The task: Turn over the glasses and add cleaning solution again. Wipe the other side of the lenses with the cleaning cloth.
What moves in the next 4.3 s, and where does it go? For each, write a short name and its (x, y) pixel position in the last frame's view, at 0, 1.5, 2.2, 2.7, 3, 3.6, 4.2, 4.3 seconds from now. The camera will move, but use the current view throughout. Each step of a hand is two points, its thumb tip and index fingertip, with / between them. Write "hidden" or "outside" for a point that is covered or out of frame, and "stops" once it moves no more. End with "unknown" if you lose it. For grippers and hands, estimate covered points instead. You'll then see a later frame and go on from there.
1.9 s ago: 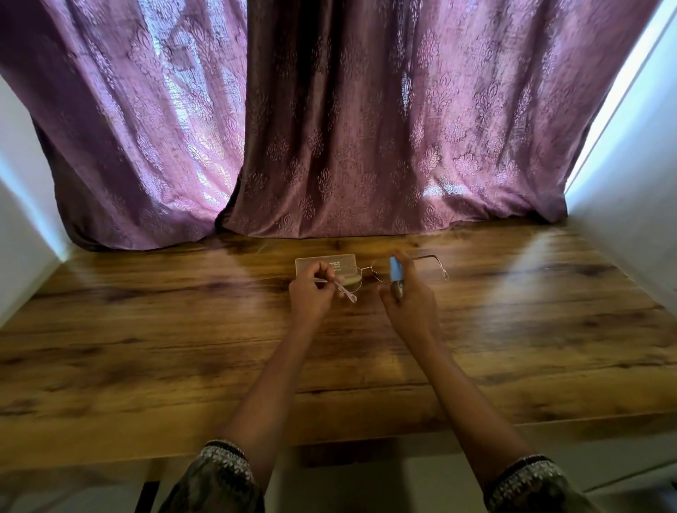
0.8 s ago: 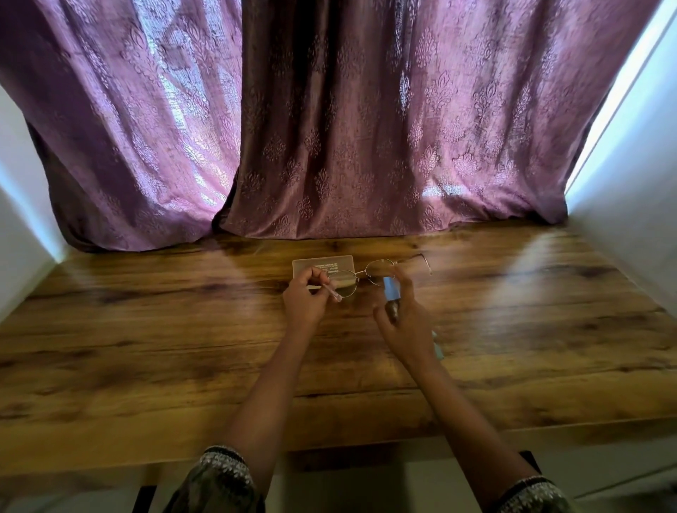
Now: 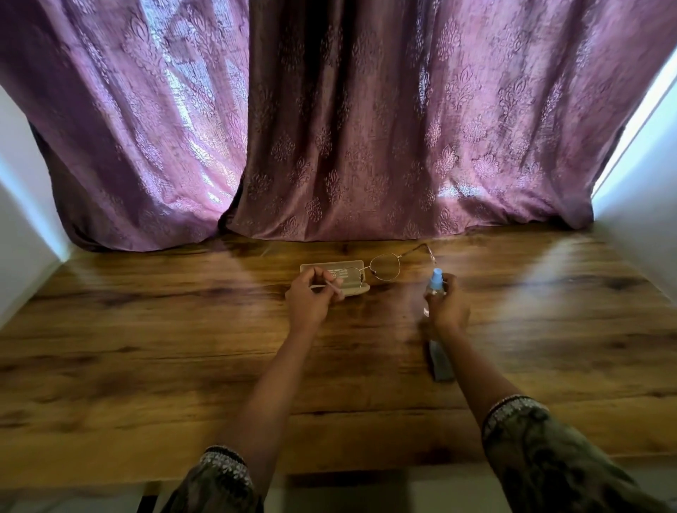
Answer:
thin metal-framed glasses: (367, 271) (383, 289) (394, 287) (392, 288) (394, 288) (390, 282) (384, 283) (381, 282)
grey cleaning cloth: (440, 361) (437, 350) (396, 301) (373, 304) (376, 300) (367, 300) (359, 306) (361, 306)
left hand: (337, 279)/(331, 280) (353, 299)/(346, 296) (365, 299)/(359, 296) (358, 302)/(357, 298) (360, 301)/(358, 298) (359, 293)/(357, 286) (350, 294)/(349, 287) (347, 295)/(346, 288)
right hand: (432, 293)/(438, 277) (429, 352)/(443, 342) (383, 298)/(393, 296) (368, 312)/(368, 298) (377, 307)/(376, 297) (366, 302)/(368, 280) (359, 311)/(359, 290) (362, 316)/(360, 297)

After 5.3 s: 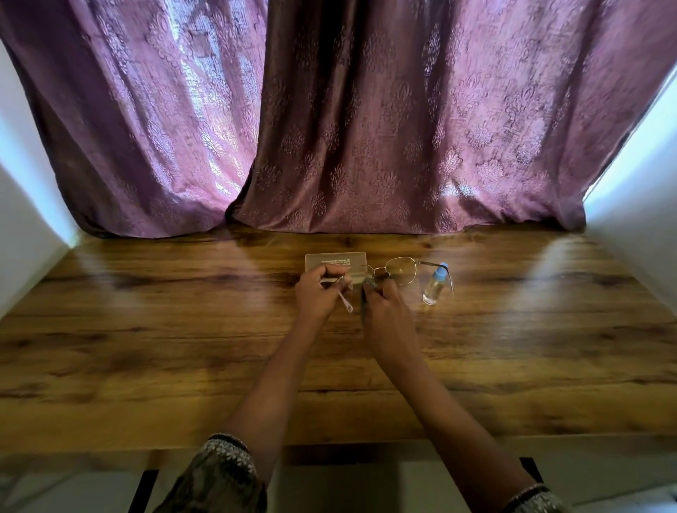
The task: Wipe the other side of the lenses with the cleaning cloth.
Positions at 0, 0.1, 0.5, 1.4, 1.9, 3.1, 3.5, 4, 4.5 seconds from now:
grey cleaning cloth: (367, 290) (364, 286) (365, 293) (370, 294) (364, 288) (369, 290) (367, 289) (392, 272) (397, 284)
right hand: (369, 301)/(366, 280) (370, 292)/(368, 269) (370, 302)/(367, 276) (372, 301)/(371, 277) (369, 291)/(367, 267) (373, 299)/(372, 272) (368, 300)/(369, 270) (406, 280)/(403, 258) (400, 291)/(399, 277)

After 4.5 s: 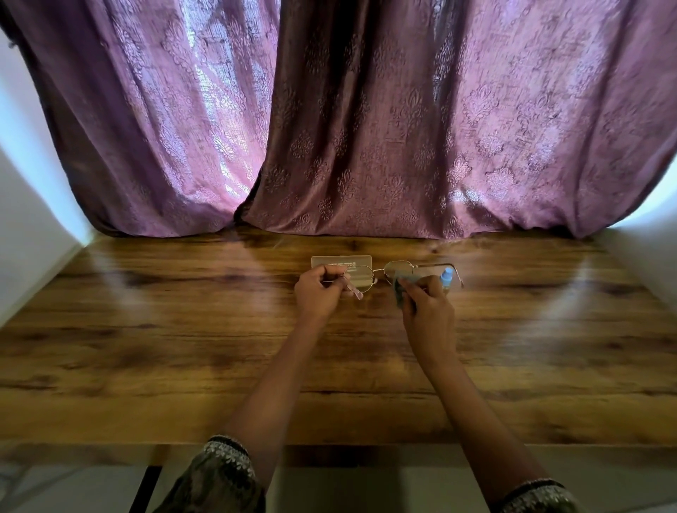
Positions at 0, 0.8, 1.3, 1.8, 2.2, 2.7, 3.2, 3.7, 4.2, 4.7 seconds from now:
grey cleaning cloth: (402, 288) (396, 290) (399, 290) (406, 289) (398, 289) (398, 289) (401, 283) (402, 281) (393, 285) (403, 320)
right hand: (405, 294)/(404, 280) (403, 299)/(400, 275) (407, 297)/(403, 276) (408, 295)/(410, 272) (402, 295)/(398, 274) (405, 290)/(403, 266) (404, 283)/(404, 262) (406, 284)/(403, 262) (395, 291)/(390, 271) (397, 317)/(389, 307)

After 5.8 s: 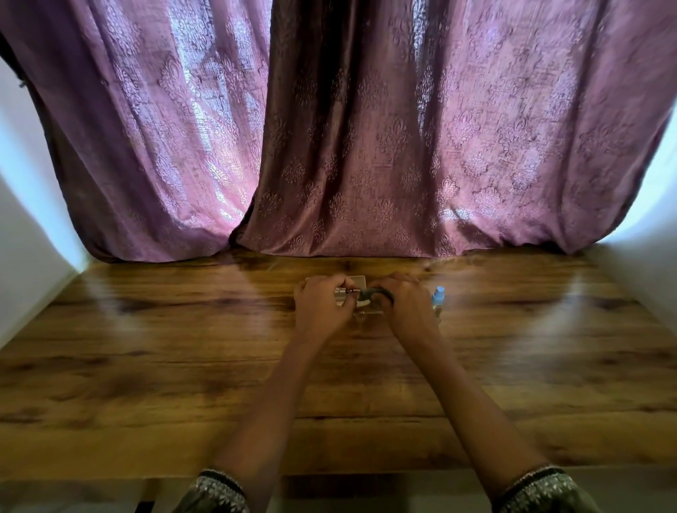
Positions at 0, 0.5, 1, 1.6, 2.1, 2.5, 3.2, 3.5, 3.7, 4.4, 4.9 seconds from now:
thin metal-framed glasses: (357, 304) (361, 309) (355, 303) (335, 299) (352, 311) (367, 283) (376, 268) (367, 273) (368, 273) (378, 280) (362, 269)
grey cleaning cloth: (376, 295) (421, 294) (422, 293) (422, 336) (430, 313) (432, 272) (450, 276) (387, 276) (418, 275) (441, 279) (461, 303)
left hand: (355, 293)/(356, 288) (358, 289)/(357, 288) (351, 281)/(353, 282) (319, 263)/(325, 260) (339, 287)/(346, 292) (348, 251)/(355, 251) (367, 266)/(378, 258) (365, 266)/(379, 262) (361, 271)/(372, 265) (366, 276)/(379, 272) (342, 263)/(348, 253)
right hand: (378, 294)/(370, 286) (421, 296)/(415, 284) (420, 298)/(415, 285) (421, 327)/(417, 311) (435, 281)/(424, 291) (442, 249)/(432, 256) (462, 262)/(477, 268) (387, 274)/(383, 256) (419, 277)/(413, 267) (446, 281)/(436, 270) (463, 306)/(466, 301)

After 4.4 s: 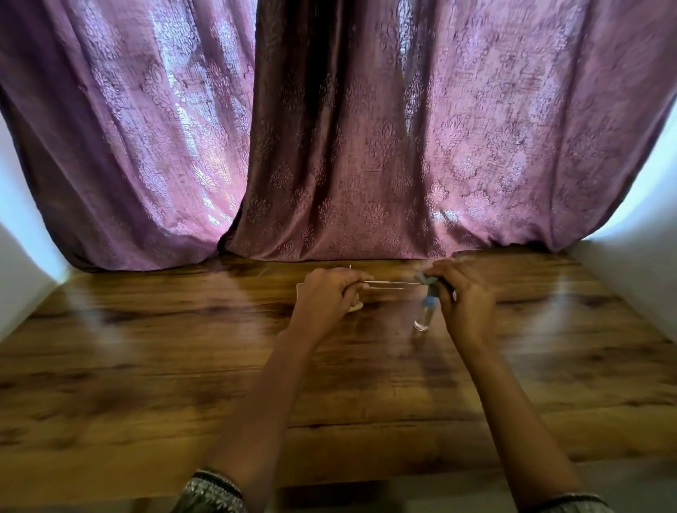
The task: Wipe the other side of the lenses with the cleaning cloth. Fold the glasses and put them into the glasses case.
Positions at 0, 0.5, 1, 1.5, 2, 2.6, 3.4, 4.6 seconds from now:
thin metal-framed glasses: (370, 285) (355, 274) (356, 279) (378, 279) (381, 288) (386, 292) (392, 286) (391, 275)
grey cleaning cloth: (434, 283) (454, 306) (436, 362) stops
left hand: (359, 281)/(371, 276) (334, 268)/(340, 258) (323, 274)/(329, 265) (345, 270)/(352, 262) (346, 277)/(344, 266) (357, 280)/(363, 265) (364, 288)/(368, 273) (348, 259)/(364, 266)
right hand: (437, 284)/(428, 273) (455, 308)/(457, 303) (436, 354)/(437, 350) (415, 290)/(416, 277) (422, 286)/(423, 274) (428, 292)/(424, 280) (433, 288)/(429, 279) (431, 271)/(431, 269)

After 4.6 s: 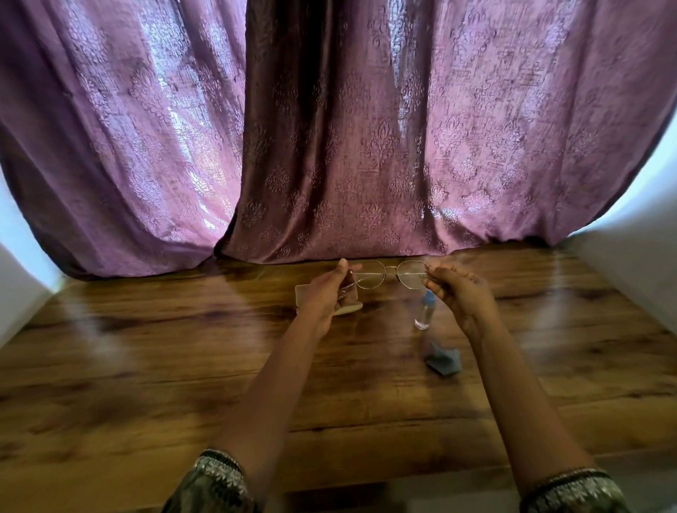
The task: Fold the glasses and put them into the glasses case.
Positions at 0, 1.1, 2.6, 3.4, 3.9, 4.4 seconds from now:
thin metal-framed glasses: (390, 275) (382, 267) (346, 359) (339, 363) stops
translucent plastic glasses case: (329, 299) (327, 299) (339, 353) stops
left hand: (346, 260)/(363, 266) (305, 308)/(300, 317) (308, 373)/(300, 356) stops
right hand: (430, 270)/(430, 268) (424, 269)/(420, 266) (385, 352)/(380, 350) (375, 358)/(375, 355) (374, 364)/(376, 359) (375, 376)/(374, 363)

